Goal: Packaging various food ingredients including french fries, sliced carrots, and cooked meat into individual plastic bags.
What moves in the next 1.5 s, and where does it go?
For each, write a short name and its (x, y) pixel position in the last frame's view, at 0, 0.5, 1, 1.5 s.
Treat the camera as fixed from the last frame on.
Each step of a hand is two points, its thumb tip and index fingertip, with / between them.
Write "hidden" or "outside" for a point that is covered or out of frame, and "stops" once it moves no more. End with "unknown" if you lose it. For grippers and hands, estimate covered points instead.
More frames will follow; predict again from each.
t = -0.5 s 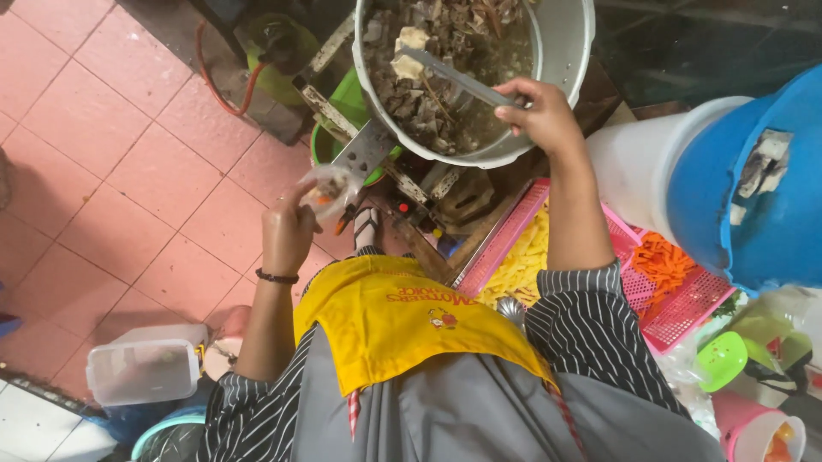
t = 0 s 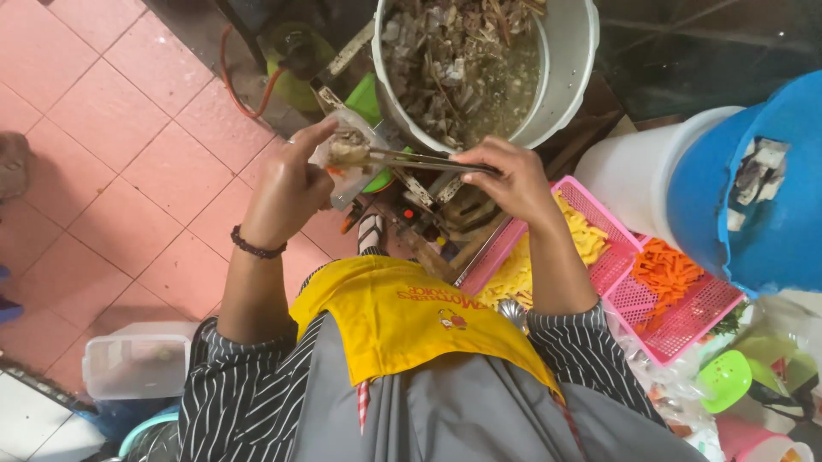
metal tongs: (424, 162) (491, 114) (467, 104) (447, 95)
small clear plastic bag of food: (347, 159) (350, 155) (358, 162) (452, 202)
pale piece of cooked meat: (347, 149) (349, 152) (354, 163) (449, 203)
left hand: (323, 179)/(335, 129) (324, 171)/(340, 126) (330, 185)/(348, 138) (414, 204)/(460, 184)
right hand: (464, 178)/(458, 155) (523, 155)/(529, 121) (394, 59)/(413, 27) (473, 213)/(479, 209)

